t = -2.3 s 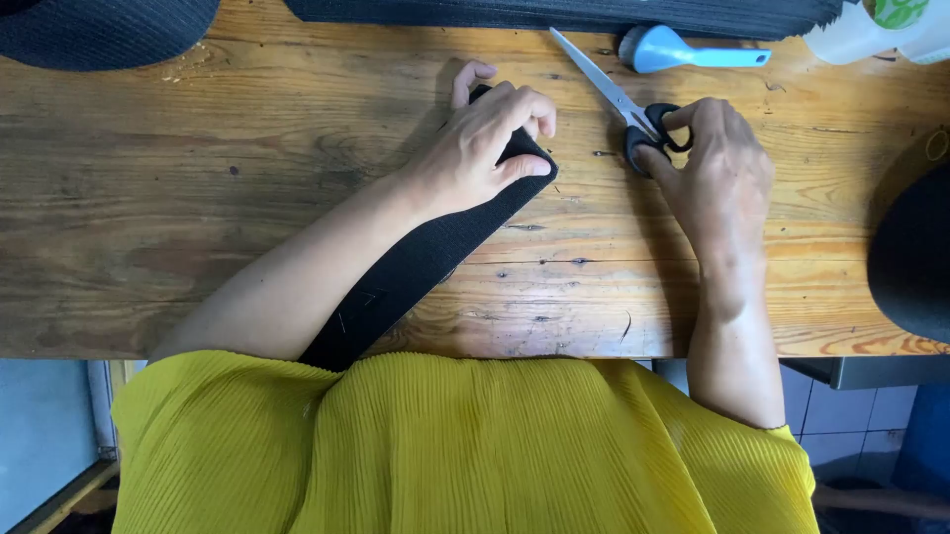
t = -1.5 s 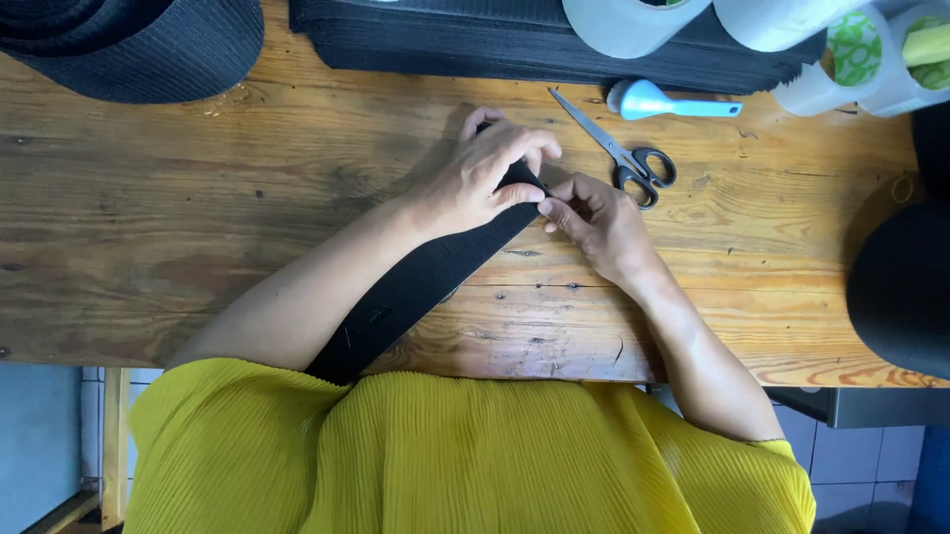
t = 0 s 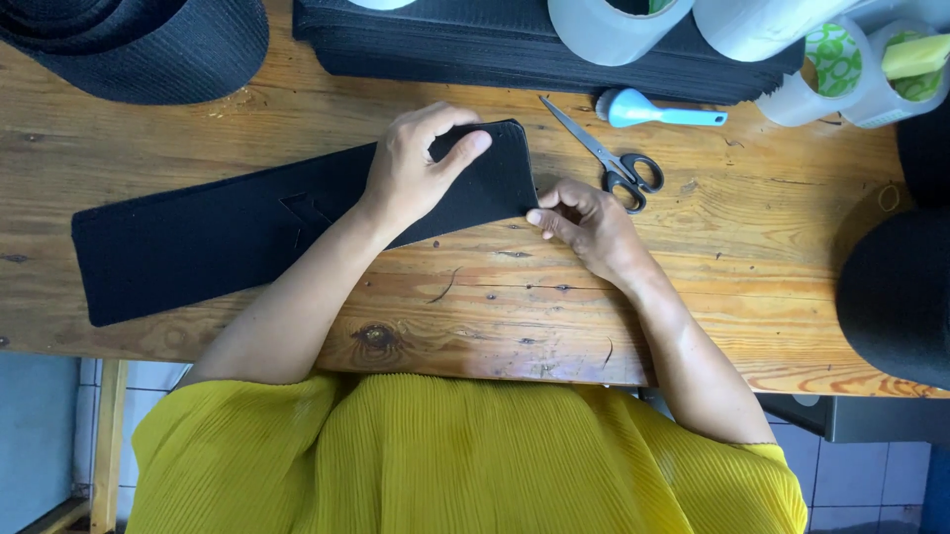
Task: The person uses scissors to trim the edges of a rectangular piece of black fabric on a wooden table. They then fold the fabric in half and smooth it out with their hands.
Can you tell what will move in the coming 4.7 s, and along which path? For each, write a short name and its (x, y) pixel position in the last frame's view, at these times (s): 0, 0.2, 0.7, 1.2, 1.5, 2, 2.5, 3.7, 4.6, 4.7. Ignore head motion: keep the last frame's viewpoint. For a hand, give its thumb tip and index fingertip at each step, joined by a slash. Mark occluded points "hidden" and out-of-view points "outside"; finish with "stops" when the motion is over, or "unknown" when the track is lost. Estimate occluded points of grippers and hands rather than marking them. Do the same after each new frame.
layered black fabric strip with cut-out logo: (307, 220) (297, 222) (292, 213) (291, 202) (290, 204) (294, 217) (298, 225) stops
left hand: (485, 130)/(484, 131) (492, 139)/(492, 140) (491, 148)/(487, 152) (499, 155)/(499, 154) (501, 159)/(492, 164) (495, 153)/(497, 156) (494, 153)/(500, 153) (496, 149)/(491, 152) stops
right hand: (529, 217)/(533, 208) (526, 229)/(523, 224) (517, 246)/(518, 237) (509, 236)/(543, 247) (510, 237)/(544, 248) (517, 228)/(530, 238) (520, 226)/(531, 236) (517, 241)/(538, 252) (535, 211)/(523, 232) (534, 209)/(524, 231)

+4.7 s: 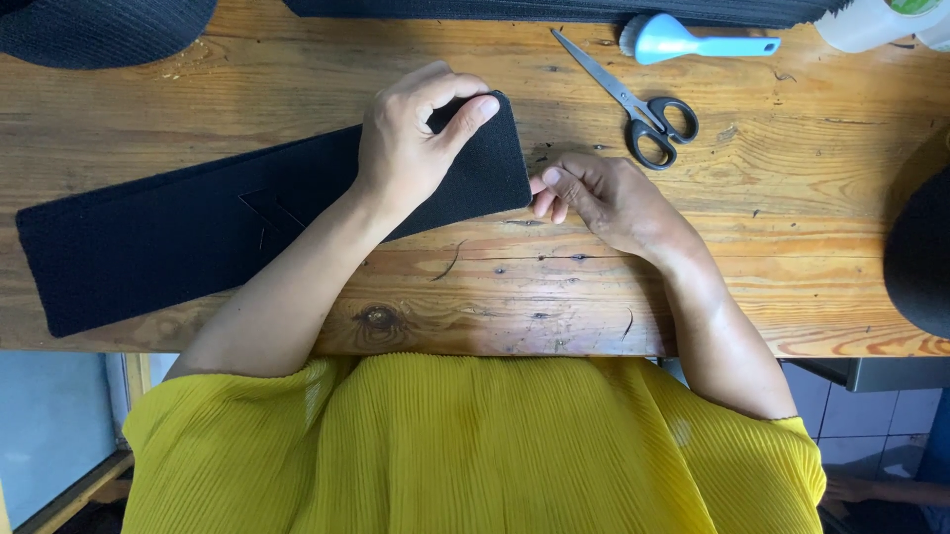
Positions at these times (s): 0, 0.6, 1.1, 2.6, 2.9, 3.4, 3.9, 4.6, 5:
layered black fabric strip with cut-out logo: (275, 217) (283, 214) (286, 214) (286, 212) (292, 222) (301, 222) (298, 220) stops
left hand: (494, 100)/(490, 102) (498, 93)/(487, 98) (524, 122)/(506, 93) (515, 120)/(499, 57) (504, 112)/(497, 69) (543, 173)/(541, 150) (539, 173)/(537, 155) (543, 164)/(538, 158) (544, 164)/(541, 154)
right hand: (545, 175)/(533, 198) (531, 193)/(537, 210) (529, 188)/(542, 212) (532, 181)/(540, 194) (537, 174)/(542, 187) (546, 162)/(550, 177) (556, 162)/(550, 181) (635, 139)/(659, 114) (656, 153)/(688, 118)

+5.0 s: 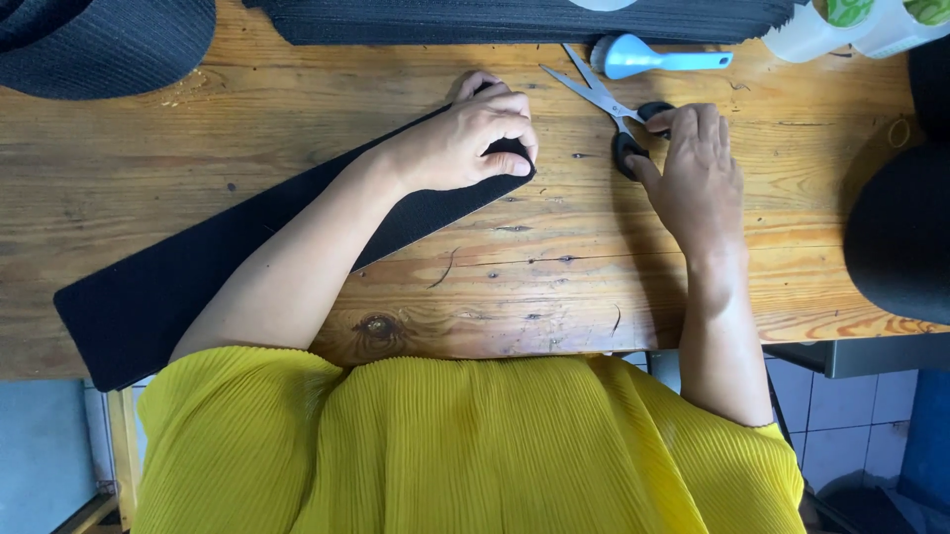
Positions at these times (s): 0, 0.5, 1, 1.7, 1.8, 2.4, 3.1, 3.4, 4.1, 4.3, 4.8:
black-handled scissors: (615, 108) (645, 151) (571, 215) (533, 195) (531, 192) (523, 197) (519, 194) (522, 193) (530, 198) (535, 201) (538, 205)
left hand: (529, 175)/(526, 166) (533, 170)/(526, 162) (530, 163)/(525, 153) (520, 152)/(518, 146) (519, 150)/(517, 145) (518, 147)/(511, 139) (518, 145)/(510, 142) (522, 145)/(511, 146) (522, 156)/(519, 148) (524, 165)/(511, 150) (519, 170)/(510, 150)
right hand: (631, 162)/(657, 129) (650, 197)/(660, 180) (549, 260)/(562, 242) (509, 243)/(555, 226) (505, 243)/(553, 222) (495, 238)/(541, 230) (486, 239)/(541, 229) (485, 239)/(548, 229) (499, 242)/(561, 231) (506, 246)/(567, 237) (510, 247)/(571, 237)

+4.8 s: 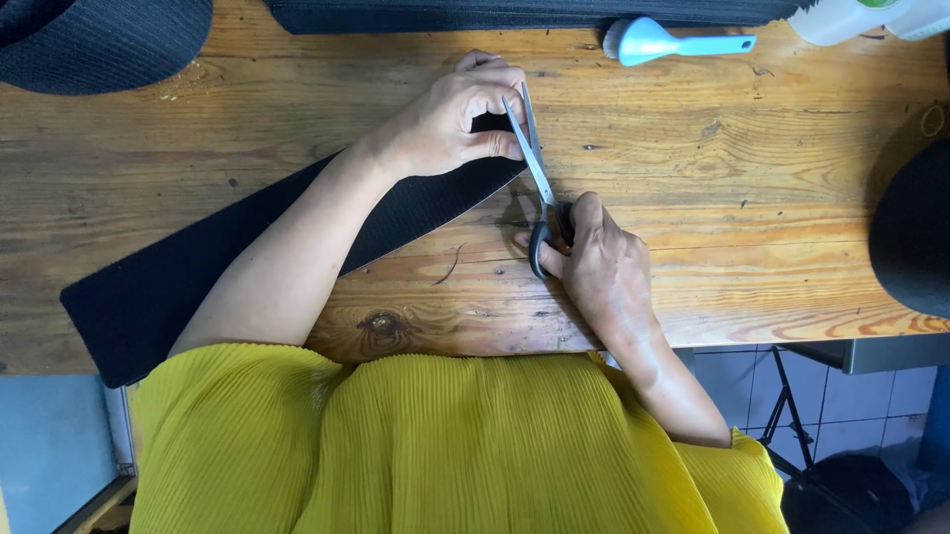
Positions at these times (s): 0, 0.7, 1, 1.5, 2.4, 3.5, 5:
black-handled scissors: (548, 196) (544, 190) (552, 188) (662, 167) (543, 183) (544, 172) (652, 131)
left hand: (528, 160)/(518, 139) (532, 160)/(521, 143) (532, 161)/(527, 145) (540, 164)/(531, 154) (530, 158)/(525, 142) (530, 148)/(528, 135) (542, 153)/(535, 150)
right hand: (518, 240)/(582, 229) (514, 238)/(582, 224) (532, 229)/(584, 221) (663, 203)/(702, 191) (521, 237)/(576, 206) (517, 219)/(572, 202) (515, 175)/(525, 170)

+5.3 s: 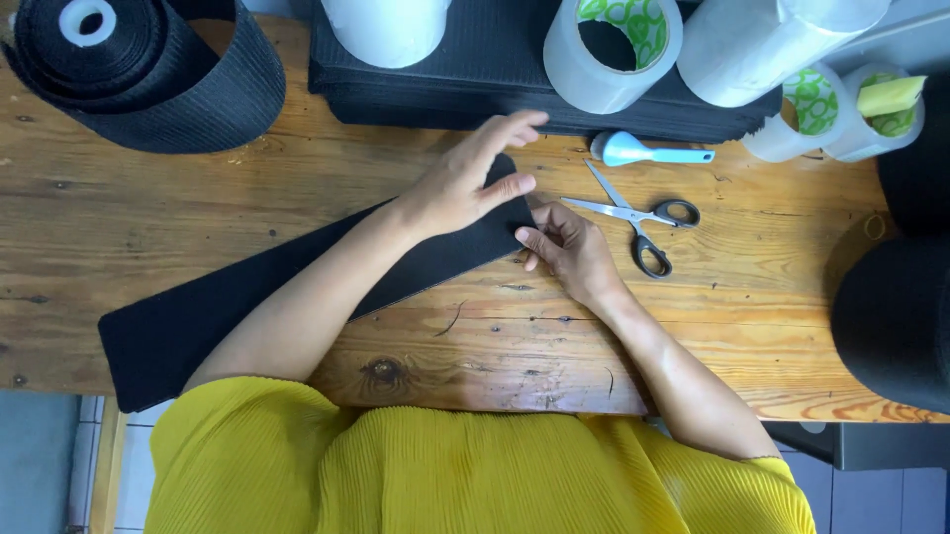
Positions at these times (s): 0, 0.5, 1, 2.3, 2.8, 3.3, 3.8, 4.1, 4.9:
layered black fabric strip with cut-out logo: (319, 286) (356, 293) (445, 254) (536, 174) (539, 163) (539, 160) (497, 217) (494, 179) (506, 173)
left hand: (537, 181)/(542, 117) (469, 203)/(468, 185) (419, 261)/(418, 215) (331, 153)/(312, 150) (332, 147)/(302, 154) (328, 147)/(302, 155) (246, 176)/(276, 168) (286, 182)/(271, 105) (279, 177)/(255, 111)
right hand: (519, 234)/(519, 230) (539, 226)/(553, 224) (672, 160)/(665, 170) (767, 175)/(767, 163) (755, 167)/(763, 165) (760, 164)/(772, 166) (761, 224)/(721, 220) (704, 208)/(731, 157) (716, 211)/(720, 172)

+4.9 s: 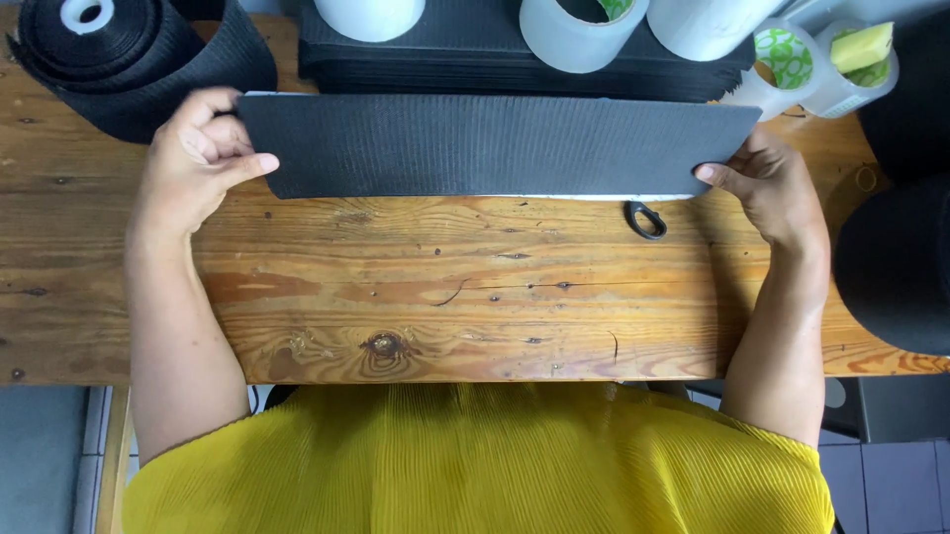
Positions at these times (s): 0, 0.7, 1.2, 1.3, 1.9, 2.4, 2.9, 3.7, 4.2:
layered black fabric strip with cut-out logo: (493, 145) (508, 153) (506, 155) (510, 156) (522, 189) (527, 148) (532, 151) (537, 152) (542, 153)
left hand: (273, 164)/(248, 101) (280, 159)/(286, 129) (273, 151)/(282, 138) (270, 150)/(279, 135) (279, 139)/(255, 147) (304, 156)/(269, 172) (304, 161)/(299, 166) (316, 157)/(304, 167) (317, 214)/(312, 117)
right hand: (703, 170)/(703, 132) (729, 171)/(738, 151) (759, 167)/(732, 154) (759, 175)/(744, 152) (749, 166)/(747, 157) (741, 163)/(757, 180) (748, 161)/(761, 174) (749, 159)/(766, 171) (752, 155)/(758, 157)

